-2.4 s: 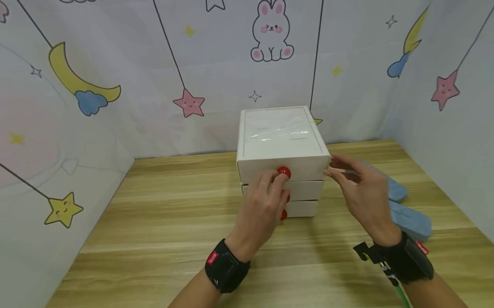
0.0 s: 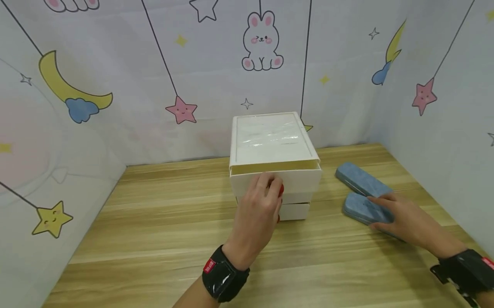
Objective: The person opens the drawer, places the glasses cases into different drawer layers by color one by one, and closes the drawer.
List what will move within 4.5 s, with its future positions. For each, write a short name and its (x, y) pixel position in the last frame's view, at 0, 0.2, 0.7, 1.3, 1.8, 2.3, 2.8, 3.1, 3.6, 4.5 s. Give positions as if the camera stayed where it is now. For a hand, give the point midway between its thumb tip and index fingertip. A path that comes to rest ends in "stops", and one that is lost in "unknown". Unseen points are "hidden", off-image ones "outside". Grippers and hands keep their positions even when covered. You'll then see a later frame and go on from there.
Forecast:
white drawer with red knob: (276, 178) (276, 179) (276, 180) (277, 183) (277, 186) (278, 189) (278, 192) (279, 194) (280, 196) (281, 202)
blue glasses case: (375, 215) (375, 214) (374, 214) (375, 214) (377, 211) (378, 207) (379, 205) (379, 204) (381, 201) (382, 199)
left hand: (276, 188) (276, 190) (276, 196) (277, 201) (277, 203) (275, 207) (274, 214) (273, 217) (274, 222) (276, 233)
right hand: (361, 212) (362, 213) (363, 213) (364, 213) (367, 211) (367, 208) (370, 206) (370, 205) stops

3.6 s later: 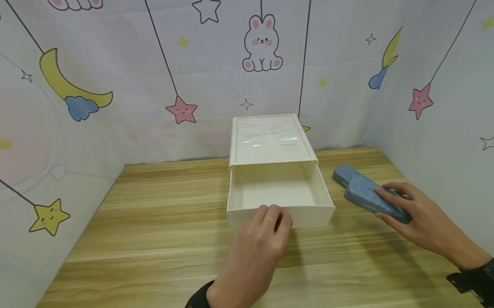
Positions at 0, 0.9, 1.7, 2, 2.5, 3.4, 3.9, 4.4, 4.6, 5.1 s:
white drawer with red knob: (279, 195) (281, 201) (282, 204) (282, 205) stops
blue glasses case: (377, 200) (378, 198) (379, 196) (379, 194) (378, 190) (379, 184) (380, 181) (379, 179) (377, 176) (373, 173)
left hand: (274, 221) (276, 231) (278, 236) (279, 237) (282, 239) (283, 245) stops
right hand: (368, 203) (368, 203) (370, 199) (370, 197) (369, 193) (368, 187) (369, 184) (367, 182) (365, 181) (361, 177)

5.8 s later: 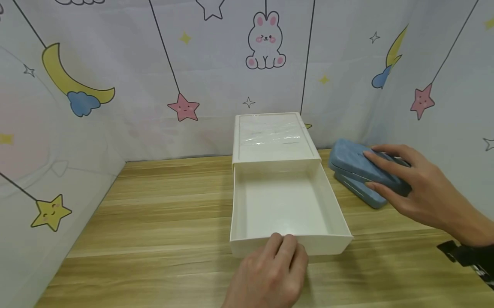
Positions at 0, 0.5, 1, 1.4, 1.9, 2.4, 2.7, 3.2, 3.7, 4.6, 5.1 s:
blue glasses case: (370, 168) (359, 166) (345, 165) (338, 163) (331, 162) (322, 161) (316, 161) (303, 164) (295, 165) (281, 173) (279, 177)
right hand: (359, 170) (349, 170) (338, 170) (331, 170) (322, 169) (314, 168) (308, 167) (296, 170) (290, 172) (275, 181) (273, 185)

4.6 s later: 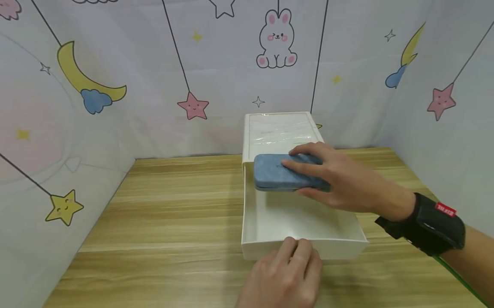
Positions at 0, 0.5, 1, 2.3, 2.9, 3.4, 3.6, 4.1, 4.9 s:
blue glasses case: (293, 173) (291, 178) (290, 185) stops
right hand: (286, 181) (284, 185) (282, 192) (279, 191) (279, 190) (279, 187) (279, 187) (281, 186) (326, 176)

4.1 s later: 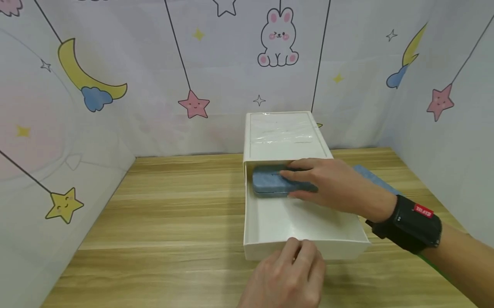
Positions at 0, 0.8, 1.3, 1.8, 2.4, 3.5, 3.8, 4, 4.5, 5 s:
right hand: (282, 186) (327, 176) (350, 174) (359, 176) (361, 181) (356, 185) stops

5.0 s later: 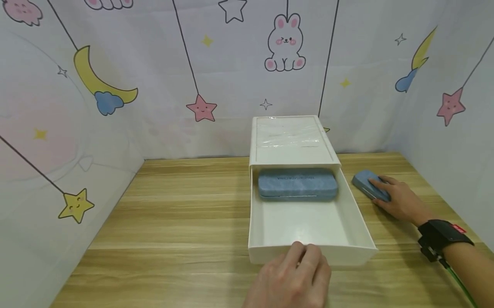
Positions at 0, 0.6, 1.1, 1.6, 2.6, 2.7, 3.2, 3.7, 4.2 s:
blue glasses case: (378, 191) (382, 185) (382, 178) (384, 174) (386, 169) (387, 168) (384, 170) (368, 174) (343, 182)
right hand: (365, 189) (369, 185) (371, 182) (374, 179) (375, 177) (376, 177) (371, 178) (355, 183) (329, 191)

